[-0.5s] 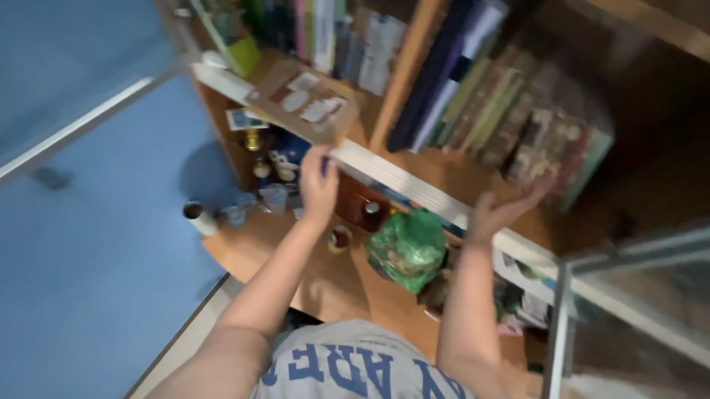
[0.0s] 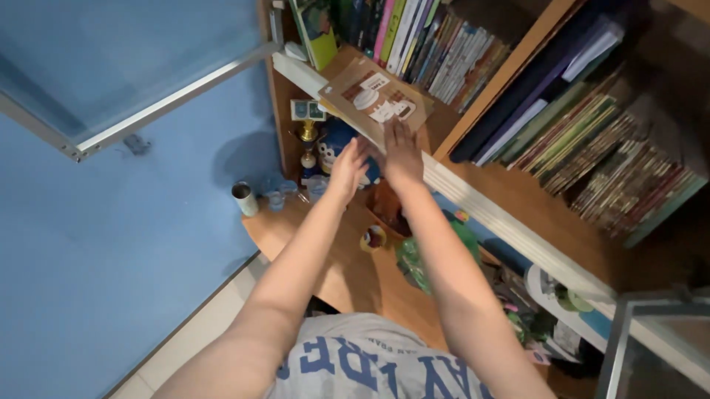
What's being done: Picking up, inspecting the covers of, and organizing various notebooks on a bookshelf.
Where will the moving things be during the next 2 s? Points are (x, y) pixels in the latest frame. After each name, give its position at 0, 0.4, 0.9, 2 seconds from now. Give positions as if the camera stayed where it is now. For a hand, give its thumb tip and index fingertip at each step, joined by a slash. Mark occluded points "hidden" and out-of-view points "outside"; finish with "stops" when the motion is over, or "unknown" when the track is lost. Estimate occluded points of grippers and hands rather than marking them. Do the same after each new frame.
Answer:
brown notebook with cartoon cover: (376, 102) (379, 111) (365, 136) (577, 207)
left hand: (351, 141)/(363, 138) (351, 133)/(368, 133) (333, 136)/(356, 129) (517, 218)/(530, 205)
right hand: (374, 150)/(390, 117) (379, 160)/(390, 139) (355, 210)/(364, 179) (492, 278)/(562, 249)

